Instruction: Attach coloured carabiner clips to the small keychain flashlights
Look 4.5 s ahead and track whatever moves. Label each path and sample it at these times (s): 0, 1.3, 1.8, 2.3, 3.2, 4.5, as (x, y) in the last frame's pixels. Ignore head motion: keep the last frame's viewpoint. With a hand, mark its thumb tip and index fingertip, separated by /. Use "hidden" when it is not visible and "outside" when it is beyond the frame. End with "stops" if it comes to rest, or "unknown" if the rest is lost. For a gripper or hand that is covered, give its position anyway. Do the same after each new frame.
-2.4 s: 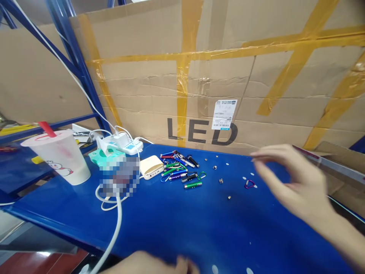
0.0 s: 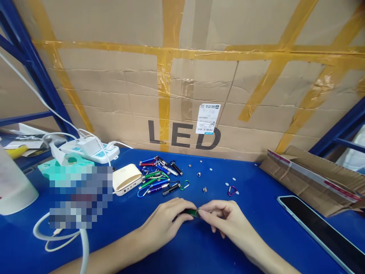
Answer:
green keychain flashlight: (191, 212) hidden hidden (174, 185) (172, 179) (170, 182)
silver flashlight end cap: (205, 190) (205, 190) (205, 190) (205, 190) hidden (193, 182)
right hand: (198, 213)/(197, 214) (203, 163)/(200, 162) (206, 165)/(205, 168) (203, 168)/(203, 171) (185, 190)/(179, 191) (192, 184)/(192, 184)

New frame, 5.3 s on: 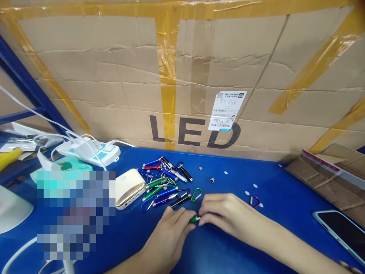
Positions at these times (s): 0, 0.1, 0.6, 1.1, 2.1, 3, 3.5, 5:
green keychain flashlight: (193, 220) (195, 224) (195, 229) (178, 203) (172, 217) (175, 218) (172, 212) (168, 209)
green carabiner clip: (196, 195) (196, 195) (196, 195) (196, 195) (194, 213) (196, 215) (191, 214) (188, 206)
silver flashlight end cap: (198, 218) (200, 222) (191, 210) (183, 200) (173, 210) (177, 212) (172, 205) (168, 202)
left hand: (191, 222)/(197, 225) (193, 225)/(197, 231) (191, 228)/(199, 226) (183, 206)/(185, 203) (185, 212)/(180, 220) (186, 212)/(181, 220) (183, 207)/(179, 215) (179, 201)/(171, 213)
right hand: (198, 218)/(199, 221) (200, 221)/(204, 229) (199, 228)/(205, 246) (201, 201)/(196, 193) (196, 221)/(186, 208) (194, 220)/(187, 216) (200, 216)/(186, 207) (194, 222)/(185, 194)

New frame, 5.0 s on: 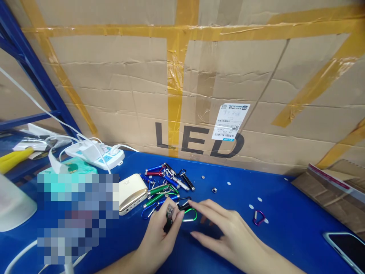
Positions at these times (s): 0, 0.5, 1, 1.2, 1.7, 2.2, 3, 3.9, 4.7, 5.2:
green keychain flashlight: (169, 218) (172, 225) (169, 222) (171, 219) (171, 215) (169, 220) (170, 227) (178, 236) (174, 229) (170, 208)
green carabiner clip: (189, 215) (192, 227) (194, 224) (193, 225) (198, 210) (188, 221) (188, 224) (184, 224) (186, 216) (186, 204)
silver flashlight end cap: (170, 210) (173, 219) (171, 215) (171, 211) (171, 207) (171, 212) (171, 219) hidden hidden hidden
left hand: (181, 210)/(172, 222) (184, 218)/(174, 230) (184, 215)/(173, 227) (188, 213)/(179, 222) (187, 211)/(181, 219) (182, 212)/(173, 223) (182, 218)/(175, 230) (188, 234)/(178, 242) (193, 228)/(184, 230) (180, 201)/(178, 216)
right hand: (195, 232)/(187, 203) (192, 232)/(191, 230) (192, 229)/(188, 228) (190, 232)/(181, 218) (197, 216)/(186, 191) (194, 227)/(182, 205) (193, 229)/(187, 225) (194, 231)/(183, 223) (195, 226)/(183, 209) (199, 212)/(188, 197)

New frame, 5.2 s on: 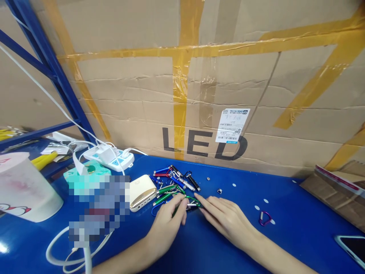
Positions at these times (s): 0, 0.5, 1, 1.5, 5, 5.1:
green keychain flashlight: (178, 205) (176, 195) (178, 197) hidden (166, 203) (166, 203)
green carabiner clip: (193, 202) (184, 193) (181, 192) hidden hidden hidden
black keychain flashlight: (192, 208) (192, 208) (192, 208) (194, 209) (185, 218) (192, 217)
left hand: (187, 198)/(185, 213) (177, 190)/(181, 190) (176, 192)/(183, 189) (188, 208)/(191, 205) (197, 239)/(201, 231) (195, 233)/(197, 219)
right hand: (204, 209)/(194, 195) (210, 196)/(202, 193) (211, 195)/(202, 191) (212, 192)/(205, 187) (184, 194)/(183, 188) (187, 183)/(185, 178)

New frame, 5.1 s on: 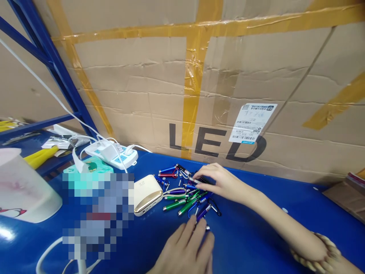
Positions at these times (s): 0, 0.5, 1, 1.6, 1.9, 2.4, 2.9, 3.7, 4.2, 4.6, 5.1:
purple carabiner clip: (286, 229) (286, 229) (286, 229) (286, 229) (286, 229) (286, 229) (286, 229) (285, 229) (262, 211) (261, 214) (263, 231)
left hand: (209, 249)/(211, 231) (200, 231)/(196, 215) (202, 242)/(205, 231) (211, 258)/(214, 259) (218, 265)/(216, 264) (219, 264)/(216, 264) (211, 248)/(210, 227) (201, 220)/(199, 212) (206, 223)/(205, 219) (208, 233)/(210, 226) (201, 216)/(202, 207)
right hand: (197, 187)/(195, 181) (205, 182)/(199, 177) (202, 186)/(203, 185) (195, 196)/(194, 194) (198, 187)/(198, 188) (199, 197)/(198, 193) (212, 182)/(208, 174) (303, 235)/(275, 218) (278, 227)/(270, 221) (274, 226)/(258, 215) (269, 237)/(265, 237)

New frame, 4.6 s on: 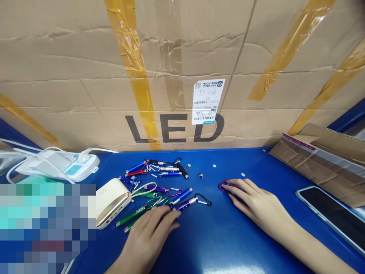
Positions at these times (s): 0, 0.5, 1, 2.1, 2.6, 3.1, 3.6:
black keychain flashlight: hidden (167, 222) (195, 252) (195, 267) (194, 267) (179, 237) (165, 220)
purple carabiner clip: (224, 186) (225, 201) (224, 208) (225, 204) stops
black flashlight with black carabiner: (182, 170) (182, 170) (182, 170) (182, 169) (182, 173) (199, 175) (193, 175)
left hand: (174, 223)/(177, 214) (164, 210)/(168, 199) (192, 258)/(184, 254) (195, 273)/(192, 259) (197, 273)/(191, 259) (179, 238)/(178, 235) (168, 219)/(171, 212)
right hand: (232, 194)/(222, 187) (229, 204)/(227, 205) (230, 209)/(226, 206) (177, 160)/(174, 162) (182, 162)/(177, 159) (187, 170)/(187, 164) (187, 174)/(187, 174)

